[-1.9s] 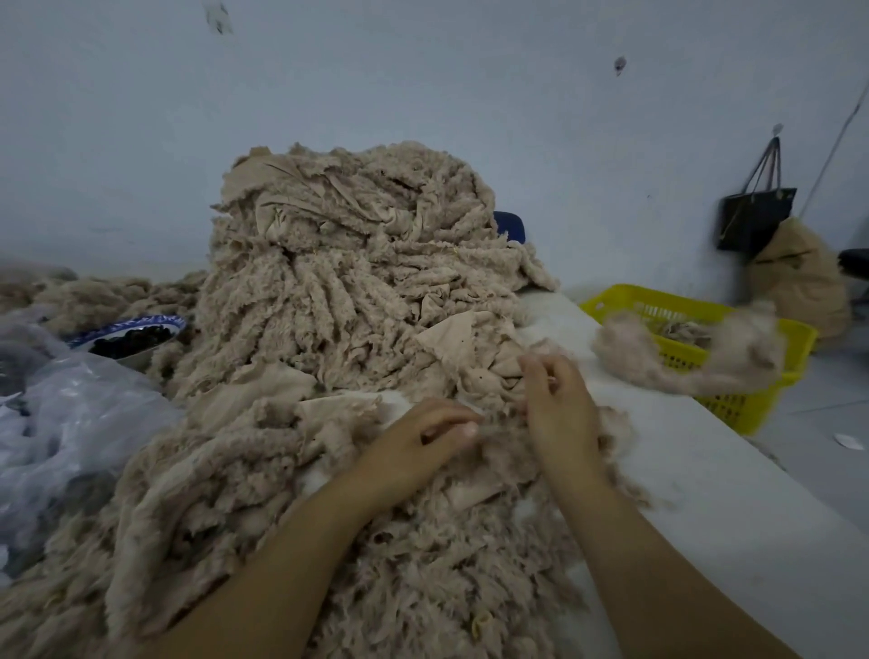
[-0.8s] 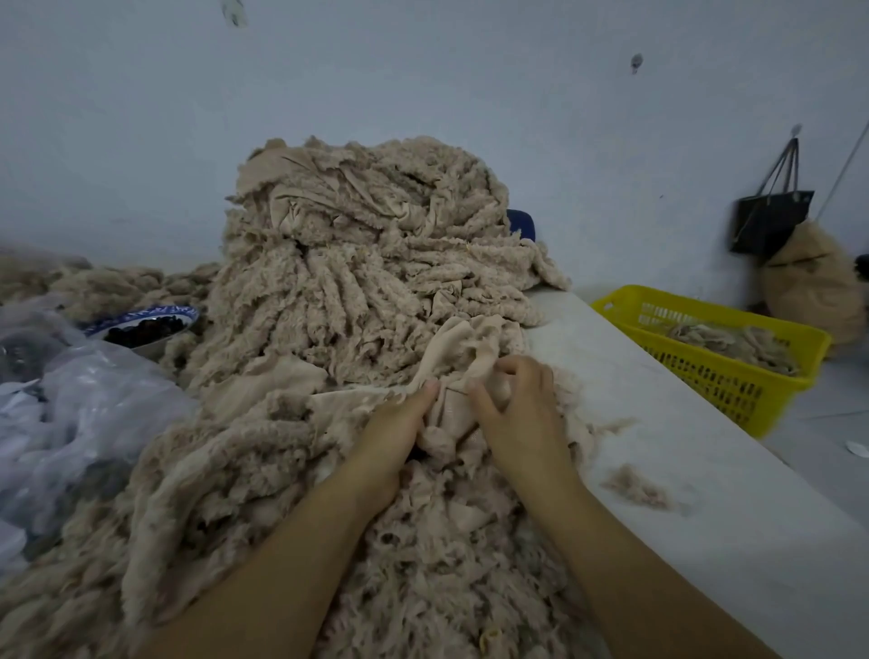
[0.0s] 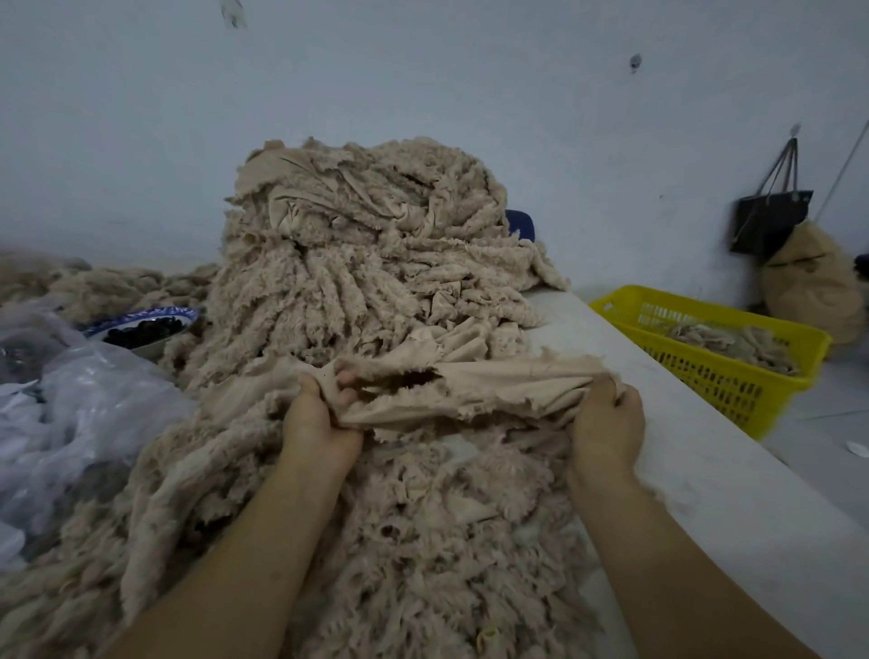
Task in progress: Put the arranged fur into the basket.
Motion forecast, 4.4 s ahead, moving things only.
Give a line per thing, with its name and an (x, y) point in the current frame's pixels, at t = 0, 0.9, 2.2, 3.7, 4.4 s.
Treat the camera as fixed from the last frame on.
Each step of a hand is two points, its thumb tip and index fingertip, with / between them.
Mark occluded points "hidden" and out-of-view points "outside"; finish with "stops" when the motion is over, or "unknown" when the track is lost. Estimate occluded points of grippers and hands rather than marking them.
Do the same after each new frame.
beige fur piece: (468, 387) (446, 400) (420, 385) (441, 453) (453, 461)
left hand: (306, 370)/(339, 364) (386, 322)/(428, 355) (399, 344)/(424, 356) (424, 358)/(451, 373) (466, 416)/(481, 404)
right hand: (610, 376)/(592, 385) (489, 373)/(508, 407) (417, 422)/(445, 450) (452, 370)/(431, 385) (505, 384)/(494, 394)

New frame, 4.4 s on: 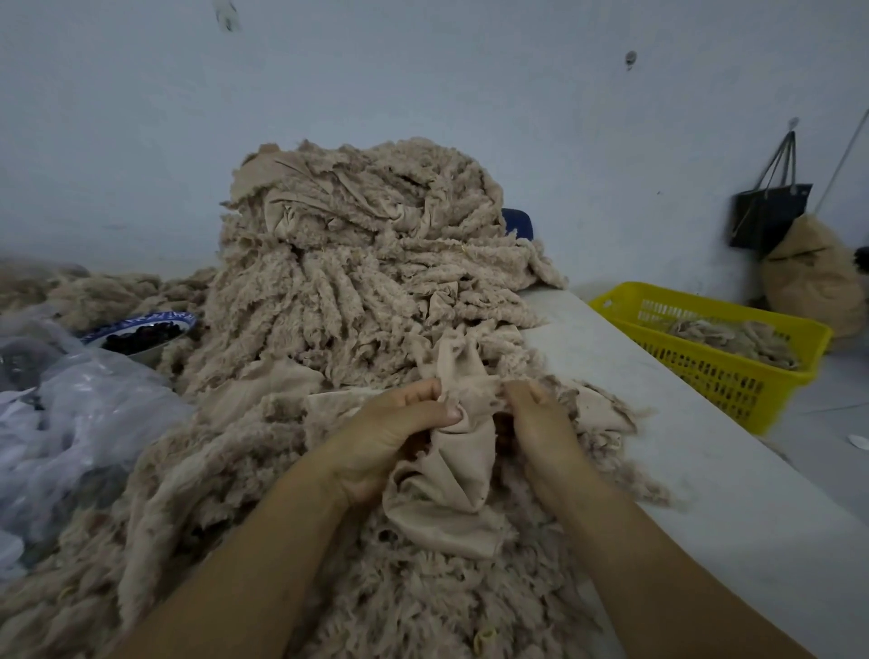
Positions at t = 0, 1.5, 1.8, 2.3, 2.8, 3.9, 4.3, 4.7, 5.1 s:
beige fur piece: (451, 462) (397, 407) (467, 406) (489, 403) (505, 422) hidden hidden hidden hidden
beige fur piece: hidden hidden hidden hidden hidden (462, 395) (441, 402) (413, 369) (439, 379)
left hand: (462, 417)/(476, 404) (351, 327)/(382, 315) (353, 338)/(371, 332) (350, 352)/(346, 334) (412, 351)/(426, 379) (444, 417)/(441, 420) (410, 371)/(419, 380) (328, 361)/(341, 384) (444, 375)/(453, 403)
right hand: (501, 383)/(491, 394) (393, 430)/(413, 447) (495, 360)/(475, 377) (536, 362)/(520, 384) (525, 344)/(501, 347) (489, 372)/(485, 375) (469, 398)/(479, 420) (506, 387)/(518, 409) (420, 423)/(427, 436)

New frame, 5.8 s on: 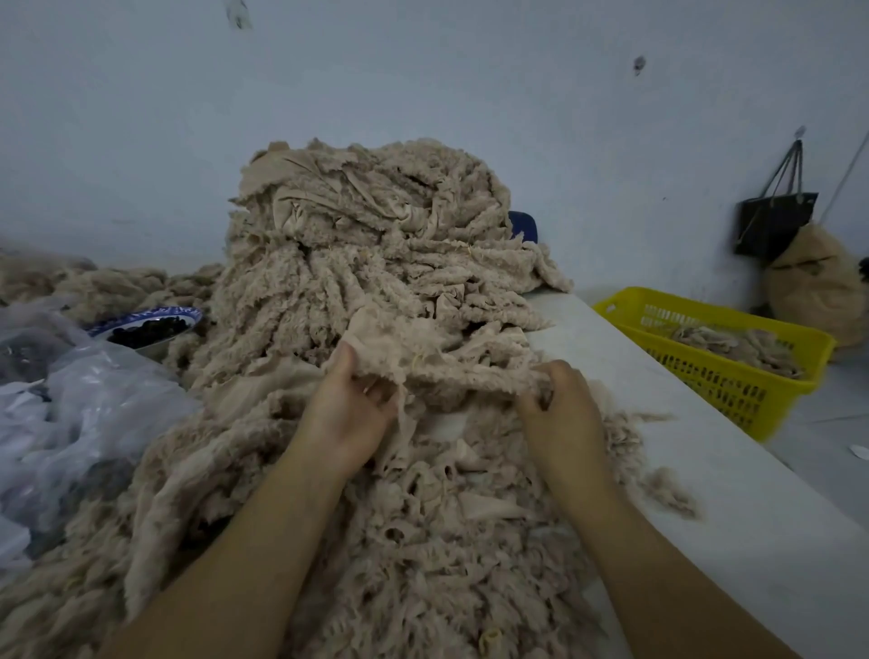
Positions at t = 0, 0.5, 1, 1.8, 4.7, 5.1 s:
beige fur piece: (414, 360) (442, 374) (484, 398) (477, 399) (395, 393) (433, 427)
left hand: (351, 341)/(386, 339) (438, 384)/(442, 376) (467, 390)/(460, 416) (498, 402)/(476, 439) (364, 337)/(384, 345) (429, 379)/(418, 394)
right hand: (519, 387)/(528, 368) (471, 375)/(473, 360) (510, 353)/(497, 386) (506, 347)/(480, 371) (495, 392)/(504, 416) (470, 381)/(464, 403)

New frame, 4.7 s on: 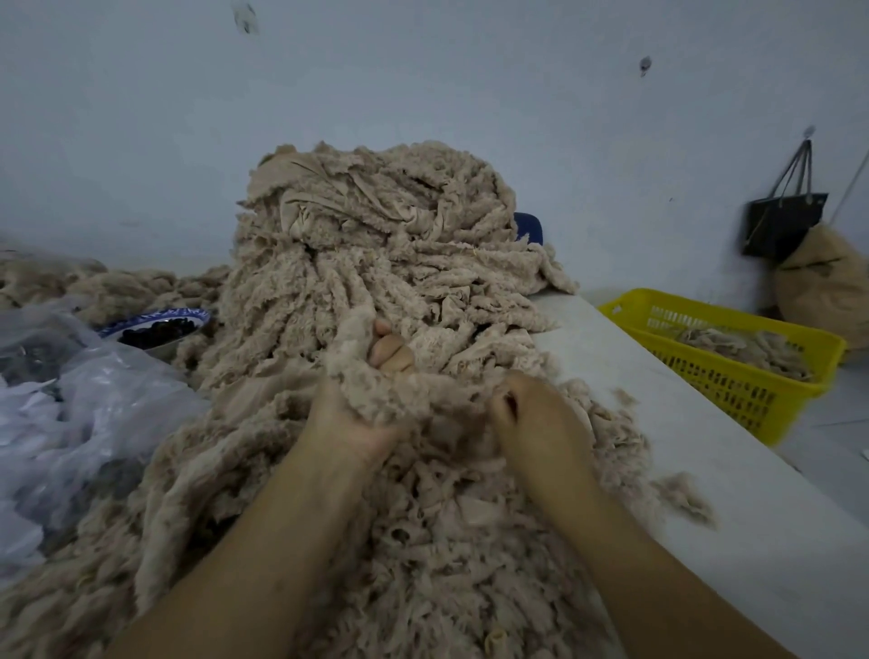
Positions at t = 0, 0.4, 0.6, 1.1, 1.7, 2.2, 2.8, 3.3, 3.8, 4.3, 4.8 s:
beige fur piece: (401, 394) (438, 428) (426, 443) (431, 439) (471, 441) (434, 436) (469, 443) (454, 437) (464, 445) (446, 457) (421, 441)
left hand: (370, 338)/(390, 347) (434, 380)/(423, 395) (434, 364)/(419, 379) (429, 362)/(411, 382) (487, 423)/(467, 445) (421, 357)/(450, 368) (485, 396)/(498, 403) (450, 364)/(475, 382) (487, 374)/(506, 387) (466, 367)/(486, 384) (396, 314)/(415, 339)
right hand: (500, 394)/(509, 418) (475, 382)/(469, 404) (436, 407)/(463, 437) (448, 393)/(457, 436) (500, 374)/(477, 385) (448, 436)/(481, 464) (508, 386)/(501, 408) (483, 382)/(458, 398) (511, 379)/(522, 406) (454, 405)/(445, 357) (524, 388)/(528, 418)

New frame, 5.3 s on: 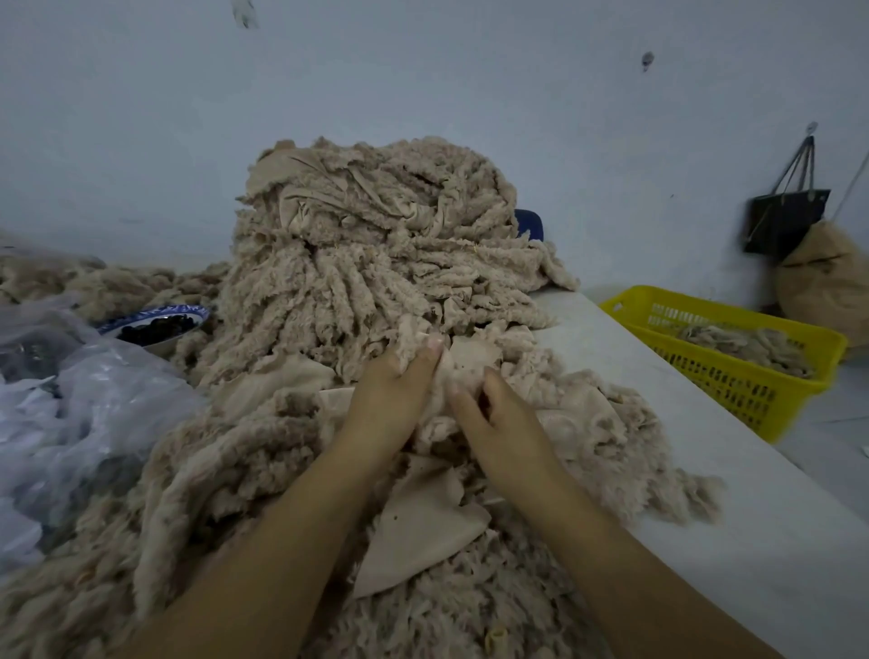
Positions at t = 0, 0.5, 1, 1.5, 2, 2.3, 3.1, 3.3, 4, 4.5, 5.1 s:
beige fur piece: (428, 469) (418, 468) (403, 461) (479, 410) (520, 355) (674, 333) hidden hidden hidden hidden hidden
beige fur piece: hidden hidden hidden hidden hidden (479, 375) (500, 397) (481, 396) (479, 451) (435, 424) (478, 466)
left hand: (434, 333)/(445, 368) (387, 312)/(395, 332) (361, 325)/(398, 333) (486, 378)/(489, 387) (445, 339)/(466, 378) (481, 432)/(473, 404) (479, 401)/(461, 446) (457, 353)/(481, 384) (519, 443)/(478, 452) (454, 374)/(471, 398) (509, 419)/(496, 453)
right hand: (445, 382)/(468, 412) (576, 374)/(561, 380) (408, 449)/(445, 470) (516, 338)/(489, 337) (549, 338)/(541, 339) (530, 364)/(524, 380) (535, 364)/(509, 364) (499, 384)/(471, 375) (517, 374)/(482, 380) (461, 399)/(454, 432) (494, 385)/(480, 401)

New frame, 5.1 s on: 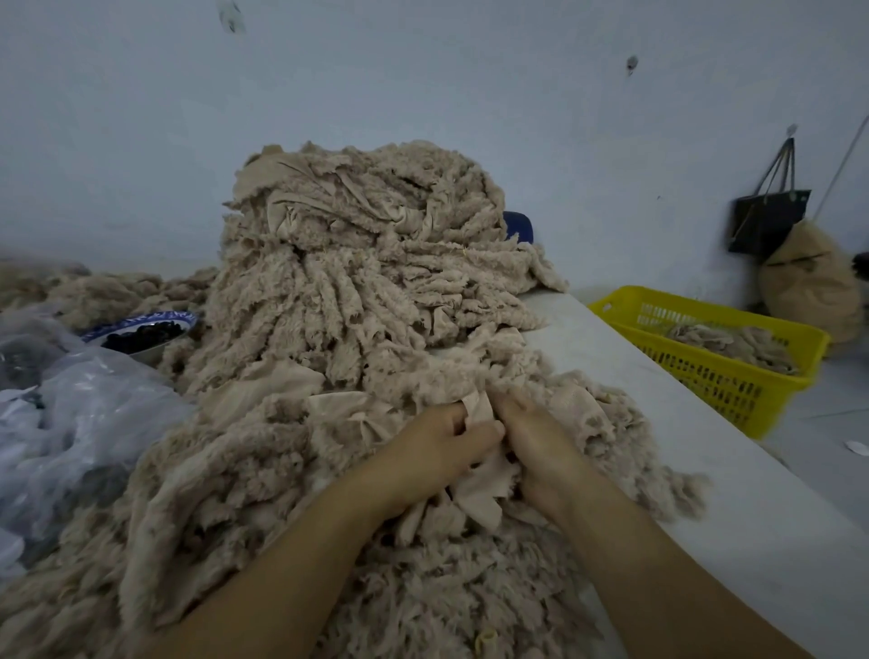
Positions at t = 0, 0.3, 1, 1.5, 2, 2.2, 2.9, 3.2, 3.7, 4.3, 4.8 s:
beige fur piece: (468, 469) (484, 462) (430, 415) (439, 424) (470, 391) (471, 391) (665, 310) hidden hidden hidden hidden
beige fur piece: hidden hidden hidden hidden hidden hidden (541, 427) (536, 420) (474, 400) (494, 391) (463, 382)
left hand: (498, 422)/(485, 456) (499, 429)/(491, 442) (411, 351)/(444, 376) (408, 352)/(424, 392) (419, 356)/(432, 366) (453, 360)/(460, 383) (503, 409)/(503, 412) (520, 418)/(515, 417) (409, 358)/(425, 367) (472, 385)/(468, 391) (409, 366)/(410, 351)
right hand: (483, 387)/(469, 403) (552, 389)/(546, 386) (429, 404)/(410, 426) (561, 346)/(529, 354) (562, 355)/(538, 358) (489, 340)/(478, 359) (677, 314)/(632, 315) (552, 388)/(549, 405) (536, 397)/(529, 399) (562, 400)/(546, 369) (531, 386)/(520, 378)

